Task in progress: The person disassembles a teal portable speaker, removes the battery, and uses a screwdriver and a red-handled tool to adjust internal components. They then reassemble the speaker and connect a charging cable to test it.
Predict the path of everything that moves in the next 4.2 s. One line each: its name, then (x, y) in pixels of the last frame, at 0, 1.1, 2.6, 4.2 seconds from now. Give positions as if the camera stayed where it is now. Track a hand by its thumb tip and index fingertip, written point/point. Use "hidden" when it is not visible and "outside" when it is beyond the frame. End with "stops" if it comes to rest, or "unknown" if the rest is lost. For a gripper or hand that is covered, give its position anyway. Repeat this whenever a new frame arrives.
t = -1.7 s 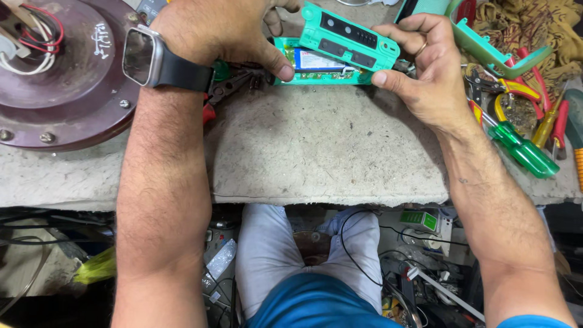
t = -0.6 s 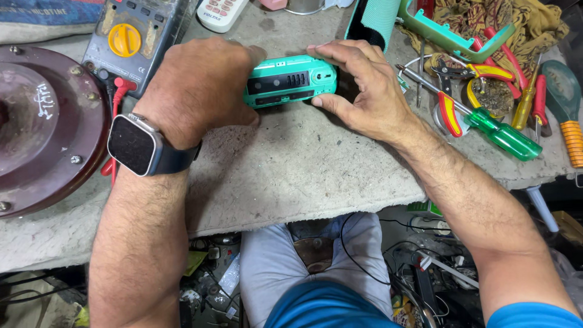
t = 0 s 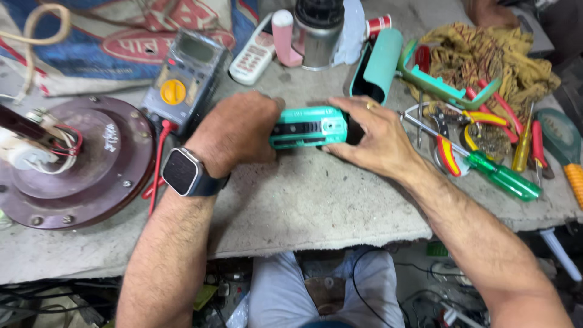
teal portable speaker: (305, 128) (317, 142) (329, 144) (323, 131)
left hand: (269, 147)/(270, 123) (286, 165)/(289, 128) (322, 168)/(334, 128) (322, 153)/(328, 108)
right hand: (328, 149)/(332, 100) (342, 167)/(337, 117) (482, 86)/(488, 90) (546, 158)/(557, 151)

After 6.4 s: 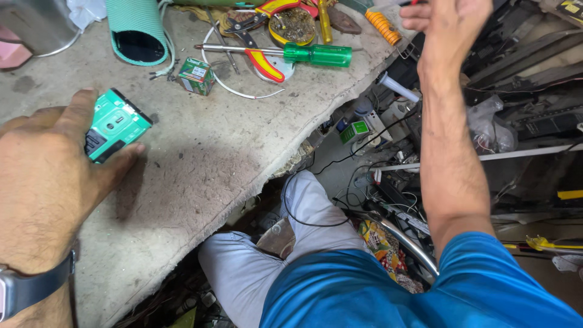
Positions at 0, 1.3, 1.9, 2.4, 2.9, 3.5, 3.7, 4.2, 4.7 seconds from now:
teal portable speaker: (108, 129) (118, 121) (124, 121) (128, 122) (131, 119) (138, 115) (137, 115) (126, 119) (130, 120)
red-handled blade tool: hidden (417, 60) (241, 84) (228, 117) (217, 139) (222, 116) (214, 114) (212, 95) (227, 96)
left hand: (136, 152)/(82, 94) (156, 149)/(90, 99) (163, 151)/(93, 110) (163, 151)/(94, 102) (163, 151)/(96, 101) (157, 144)/(94, 91) (157, 144)/(96, 94) (156, 143)/(102, 119) (157, 143)/(103, 120)

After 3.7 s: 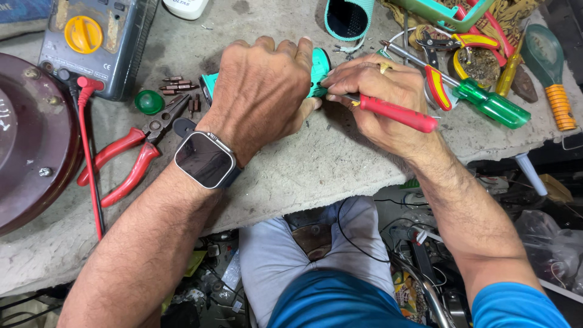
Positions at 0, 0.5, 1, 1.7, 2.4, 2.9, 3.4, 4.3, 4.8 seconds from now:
teal portable speaker: (314, 75) (305, 74) (307, 76) (315, 72) (310, 74) (308, 70) (286, 69) (295, 68) (292, 70)
red-handled blade tool: (387, 109) (396, 92) (407, 99) (378, 118) (410, 87) (442, 47) (364, 91) (357, 85) (352, 81)
left hand: (310, 106)/(299, 42) (312, 105)/(290, 65) (312, 105)/(291, 66) (306, 101)/(298, 45) (316, 105)/(295, 57) (318, 104)/(299, 44) (307, 104)/(275, 55) (308, 82)/(284, 37) (313, 91)/(279, 42)
right hand: (338, 89)/(339, 87) (331, 87)/(339, 84) (337, 92)/(347, 86) (337, 93)/(339, 90) (339, 85)/(352, 79) (357, 80)/(366, 65) (374, 111)/(386, 76) (312, 91)/(299, 46) (347, 89)/(364, 69)

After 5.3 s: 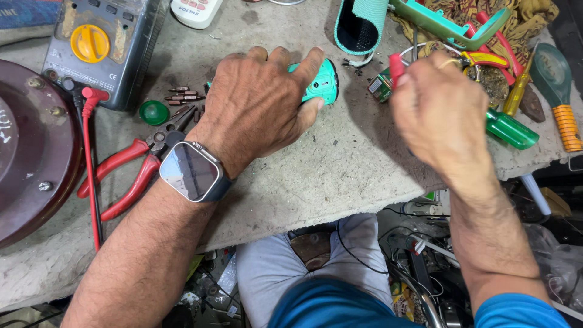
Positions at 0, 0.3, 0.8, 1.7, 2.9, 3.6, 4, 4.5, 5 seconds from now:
red-handled blade tool: (398, 73) (448, 68) (444, 41) (413, 42) (421, 36) (417, 83) (415, 74) (426, 49) (418, 61)
left hand: (315, 105)/(309, 50) (333, 119)/(303, 56) (331, 113)/(298, 60) (330, 113)/(299, 61) (329, 112)/(300, 51) (332, 112)/(294, 65) (329, 115)/(292, 69) (331, 118)/(300, 60) (332, 123)/(300, 57)
right hand: (409, 76)/(412, 88) (464, 56)/(449, 60) (397, 83)/(411, 50) (347, 71)/(374, 60) (352, 69)/(380, 59) (351, 82)/(369, 74) (349, 81)/(368, 73) (354, 77)/(377, 66) (346, 84)/(369, 76)

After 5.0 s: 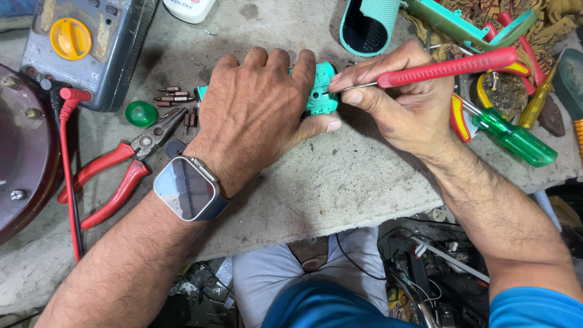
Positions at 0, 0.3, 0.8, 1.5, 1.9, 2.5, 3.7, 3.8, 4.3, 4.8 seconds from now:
teal portable speaker: (317, 89) (316, 90) (315, 87) (303, 90) (290, 88) (287, 92) (270, 79) (270, 79) (270, 87) (271, 94)
red-handled blade tool: (428, 71) (427, 62) (444, 17) (392, 145) stops
left hand: (333, 130)/(300, 57) (329, 131)/(287, 76) (326, 129)/(287, 75) (306, 125)/(279, 73) (304, 100)/(264, 88) (302, 98)/(278, 91) (228, 110)/(228, 60) (229, 111)/(227, 58) (226, 127)/(221, 64) (228, 136)/(226, 78)
right hand: (349, 90)/(375, 82) (346, 90)/(372, 80) (394, 50)/(406, 31) (361, 133)/(373, 86) (315, 115)/(299, 76) (322, 129)/(308, 58) (320, 94)/(308, 33) (317, 94)/(305, 36) (332, 114)/(307, 48) (325, 115)/(308, 57)

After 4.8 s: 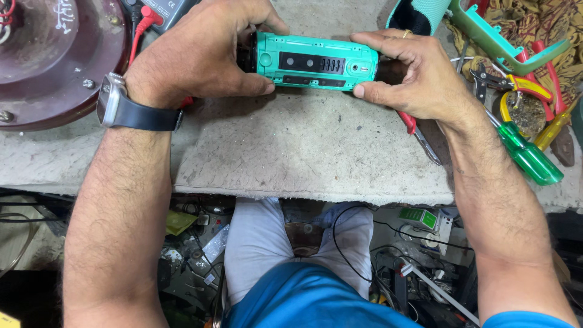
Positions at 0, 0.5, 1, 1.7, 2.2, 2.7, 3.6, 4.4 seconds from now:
teal portable speaker: (314, 63) (314, 67) (316, 75) (320, 80) (317, 68) stops
left hand: (267, 91)/(280, 36) (264, 95)/(273, 40) (308, 101)/(304, 51) (301, 107)/(316, 57) (306, 91)/(315, 53) (307, 88)/(312, 56) (307, 92)/(310, 49) (309, 92)/(311, 49)
right hand: (357, 95)/(354, 39) (358, 99)/(352, 44) (351, 114)/(349, 50) (362, 99)/(353, 54) (369, 65)/(355, 43) (368, 60)/(354, 39) (371, 63)/(357, 43) (369, 66)/(357, 40)

